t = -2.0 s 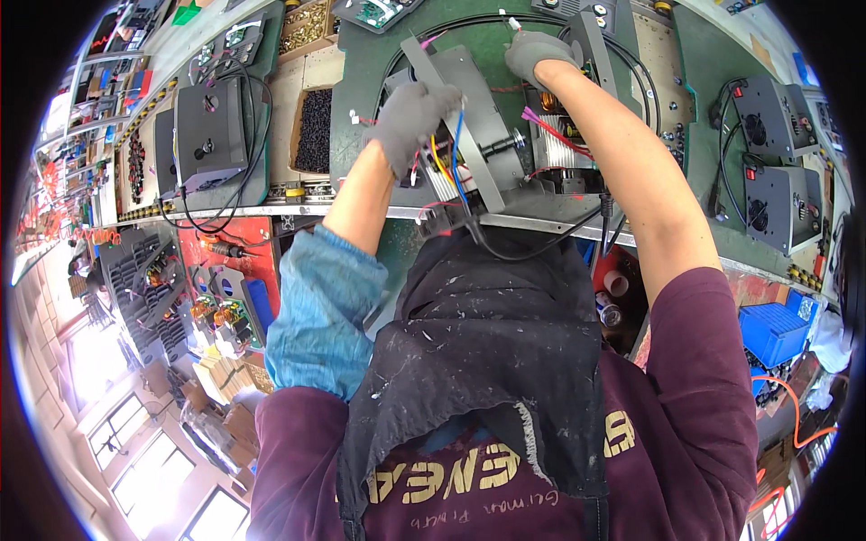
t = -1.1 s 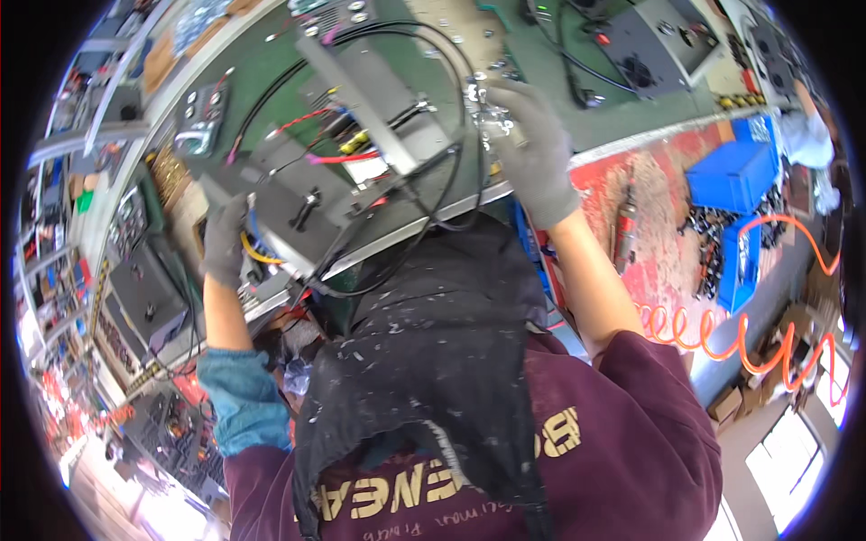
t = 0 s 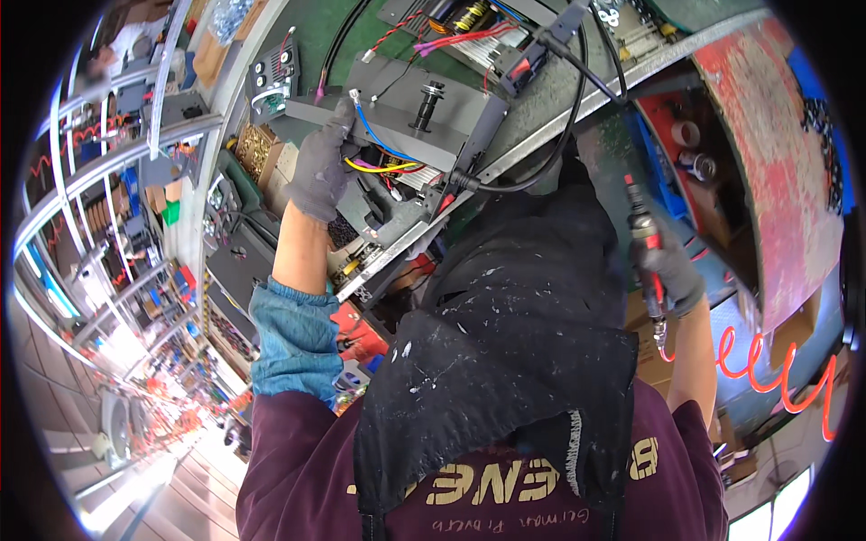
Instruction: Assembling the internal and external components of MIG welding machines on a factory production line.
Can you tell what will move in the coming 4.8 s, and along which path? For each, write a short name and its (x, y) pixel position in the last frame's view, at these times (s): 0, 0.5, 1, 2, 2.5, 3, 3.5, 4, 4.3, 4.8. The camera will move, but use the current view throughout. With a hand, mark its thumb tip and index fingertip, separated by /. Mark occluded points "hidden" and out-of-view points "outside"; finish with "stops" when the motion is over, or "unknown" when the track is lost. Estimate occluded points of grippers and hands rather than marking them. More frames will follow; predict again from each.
red and silver pneumatic screwdriver: (648, 250) (554, 201) (550, 190) (556, 184) (494, 273) (443, 288) (456, 281) (504, 263) (568, 208) (561, 197)
grey welder chassis with wiring: (406, 138) (408, 134) (409, 137) (408, 142) (406, 130) (406, 130) (406, 130) (406, 130) (406, 124) (410, 121)
left hand: (342, 99)/(363, 123) (347, 97)/(358, 102) (346, 100)/(355, 117) (345, 120)/(360, 116) (363, 215)/(375, 189) (356, 229)/(379, 216) (376, 216)/(390, 213) (394, 185)/(403, 186) (471, 211)/(453, 146) (466, 194)/(458, 143)
right hand: (645, 245)/(634, 219) (541, 230)/(556, 184) (541, 223)/(553, 172) (553, 206)/(568, 164) (494, 299)/(508, 233) (456, 305)/(465, 246) (468, 299)/(482, 237) (498, 297)/(520, 225) (560, 254)/(576, 179) (566, 240)/(570, 169)

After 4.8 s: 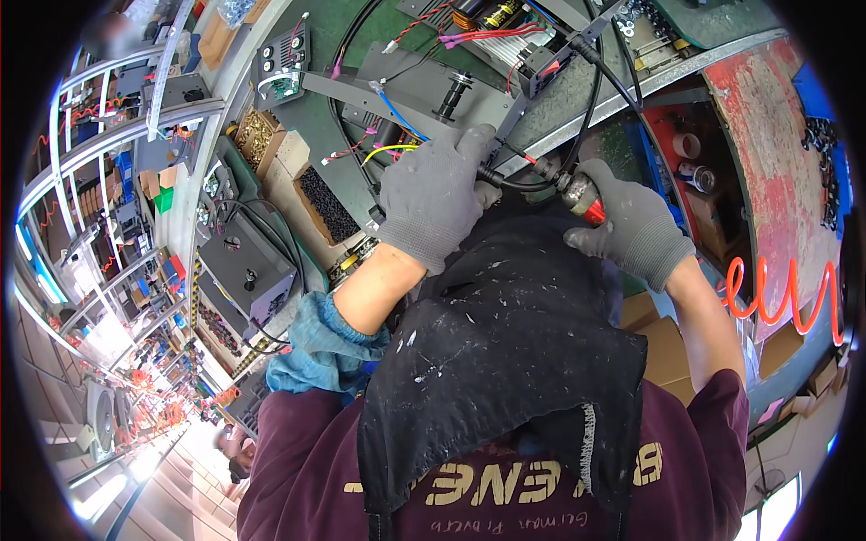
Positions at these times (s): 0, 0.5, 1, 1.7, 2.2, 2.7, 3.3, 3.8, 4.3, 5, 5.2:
red and silver pneumatic screwdriver: (582, 197) (578, 196) (581, 189) (585, 191) (767, 137) (757, 119) stops
grey welder chassis with wiring: (426, 114) (427, 112) (421, 109) (425, 110) (418, 106) (412, 118) (412, 109) (404, 123) (436, 67) (447, 63) (447, 63)
grey welder chassis with wiring: (511, 30) (511, 30) (511, 30) (511, 30) (511, 30) (511, 30) (511, 30) (511, 30) (511, 30) outside outside
grey welder chassis with wiring: (250, 268) (250, 268) (250, 268) (250, 268) (250, 268) (250, 268) (250, 268) (250, 268) (265, 244) (263, 232) (267, 228)
green work pallet: (379, 47) (379, 47) (379, 47) (379, 47) (379, 47) (379, 47) (379, 47) (379, 47) (379, 47) (380, 10) (376, 16)
green work pallet: (252, 252) (252, 252) (252, 252) (252, 252) (252, 252) (252, 252) (252, 252) (252, 252) (257, 231) (256, 212) (262, 212)
left hand: (484, 190)/(480, 137) (487, 189)/(482, 136) (489, 189)/(484, 140) (487, 191)/(483, 130) (515, 163)/(482, 135) (442, 153)/(435, 124) (446, 160)/(435, 136) (365, 200)/(379, 173) (337, 266)/(325, 276) (330, 265)/(317, 267) (343, 258)/(325, 260)
right hand: (580, 242)/(587, 172) (578, 238)/(585, 172) (574, 228)/(580, 174) (583, 222)/(586, 163) (741, 161)/(750, 142) (750, 129)/(757, 115) (745, 117)/(756, 104) (748, 103)/(764, 93) (548, 61)/(554, 17) (497, 77)/(465, 7) (520, 71)/(475, 6)

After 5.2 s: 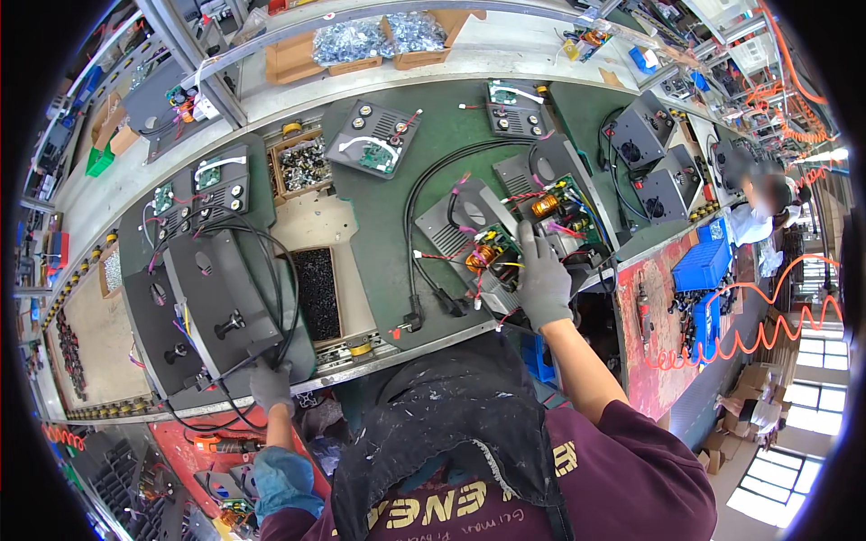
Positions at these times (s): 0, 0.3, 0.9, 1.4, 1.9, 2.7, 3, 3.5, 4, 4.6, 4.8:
red and silver pneumatic screwdriver: (643, 308) (643, 308) (643, 308) (643, 308) (643, 308) (499, 439) (333, 458) (286, 457) (335, 439) (334, 405) (330, 400)
grey welder chassis with wiring: (479, 246) (472, 250) (472, 250) (473, 261) (467, 279) stops
grey welder chassis with wiring: (558, 208) (557, 208) (559, 213) (563, 225) (546, 248) stops
grey welder chassis with wiring: (226, 300) (249, 299) (261, 296) (271, 299) (263, 304) (263, 304) (263, 304) (263, 304) (263, 304) (263, 313) (263, 315)
green work pallet: (463, 189) (449, 190) (439, 211) (438, 221) (435, 279) stops
green work pallet: (212, 277) (233, 271) (244, 284) (248, 290) (234, 307) stops
left hand: (287, 366)/(264, 360) (317, 364)/(288, 355) (331, 359)/(302, 347) (335, 361)/(312, 347) (350, 371)/(354, 357) (301, 400)/(323, 387) (244, 381)/(270, 368) (228, 377)/(246, 364) (232, 327)/(245, 304) (241, 303)/(249, 303) (239, 300)/(254, 302)
right hand: (527, 271)/(528, 223) (529, 281)/(529, 228) (534, 266)/(528, 218) (515, 266)/(512, 218) (585, 355)/(611, 343) (503, 439)/(486, 418) (315, 506)/(330, 455) (270, 490)/(287, 448) (314, 466)/(338, 429) (324, 428)/(347, 401) (321, 424)/(343, 397)

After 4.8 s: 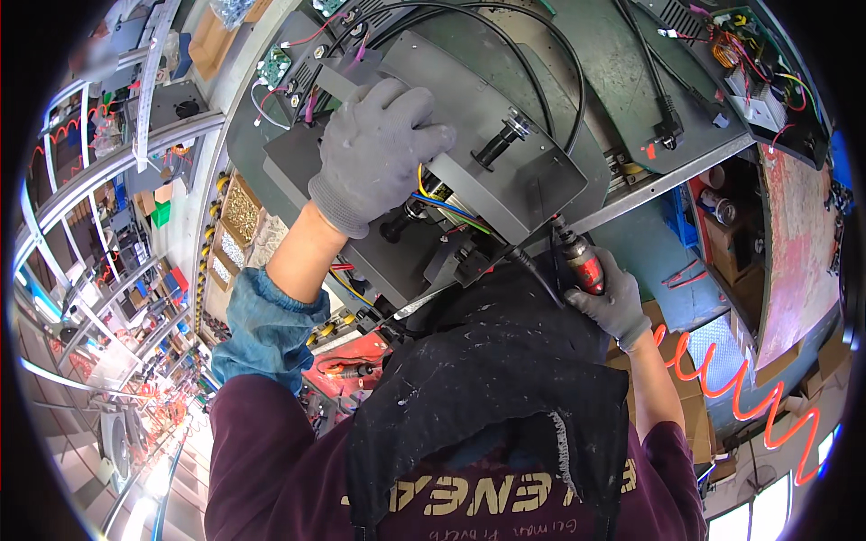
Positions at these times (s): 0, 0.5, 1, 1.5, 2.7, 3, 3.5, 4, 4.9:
red and silver pneumatic screwdriver: (580, 260) (585, 252) (609, 266) (565, 369) (560, 382) (594, 311) (602, 286) (618, 302) (502, 393)
grey welder chassis with wiring: (467, 156) (468, 162) (457, 158) (452, 158) (452, 158) (451, 158) (454, 155) (451, 151) (458, 184)
left hand: (418, 146)/(449, 137) (426, 151)/(450, 142) (381, 147)/(397, 122) (403, 257)/(441, 219) (495, 299)/(516, 267) (498, 253)/(520, 201) (503, 248)/(532, 199) (493, 250)/(514, 194) (394, 321)/(412, 296)
right hand: (568, 297)/(587, 250) (578, 276)/(599, 239) (595, 288)/(626, 249) (560, 410)/(582, 333) (558, 410)/(569, 345) (569, 348)/(600, 285) (587, 316)/(613, 266) (595, 334)/(638, 267) (503, 420)/(521, 362)

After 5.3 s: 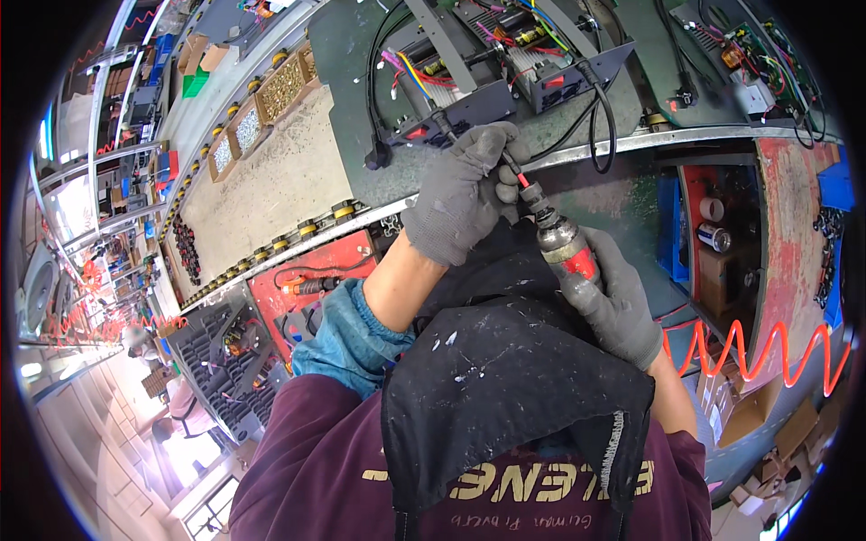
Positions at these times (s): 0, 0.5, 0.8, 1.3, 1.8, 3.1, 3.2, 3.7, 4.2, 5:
red and silver pneumatic screwdriver: (566, 252) (535, 252) (498, 219) (470, 211) (472, 217) (503, 238) (501, 250) (516, 213) (515, 205) (520, 200)
grey welder chassis with wiring: (444, 70) (444, 70) (444, 70) (444, 70) (444, 70) (441, 78) (447, 83) (438, 88) (447, 89) (442, 83)
left hand: (489, 132)/(511, 132) (440, 126)/(470, 138) (407, 94)/(437, 109) (402, 97)/(436, 113) (412, 94)/(442, 110) (425, 54)/(442, 38) (438, 48)/(461, 41) (423, 74)/(432, 70) stops
right hand: (564, 282)/(575, 232) (531, 283)/(546, 233) (491, 252)/(513, 204) (462, 238)/(480, 203) (461, 245)/(482, 207) (477, 289)/(510, 223) (478, 296)/(509, 232) (494, 238)/(522, 210) (496, 228)/(524, 202) (502, 223)/(531, 190)

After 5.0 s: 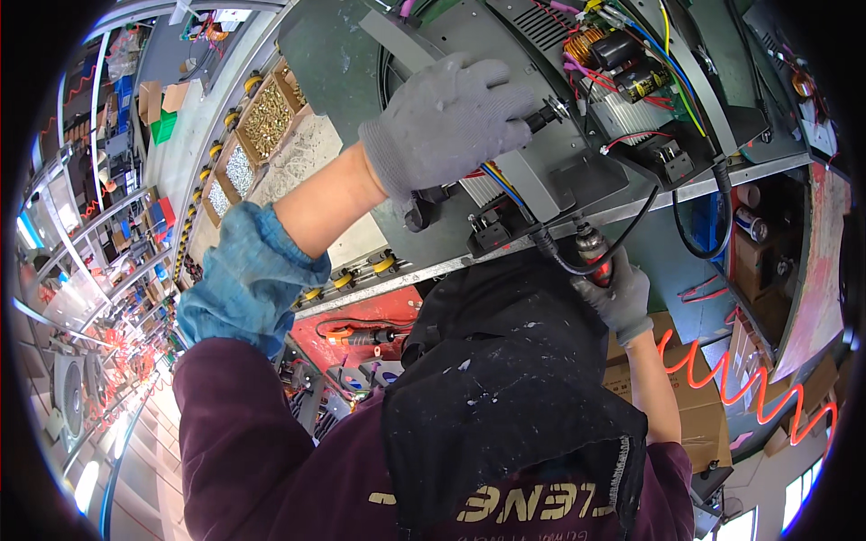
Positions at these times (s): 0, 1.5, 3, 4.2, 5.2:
red and silver pneumatic screwdriver: (593, 254) (582, 364) hidden (603, 295) (614, 290)
grey welder chassis with wiring: (514, 142) (497, 129) (497, 129) (506, 137) (501, 128)
left hand: (492, 142)/(508, 133) (484, 235)/(522, 235) (551, 219)/(555, 244) (526, 223)/(564, 174) (522, 219)/(560, 184)
right hand: (575, 282)/(604, 241) (567, 410)/(597, 338) unknown

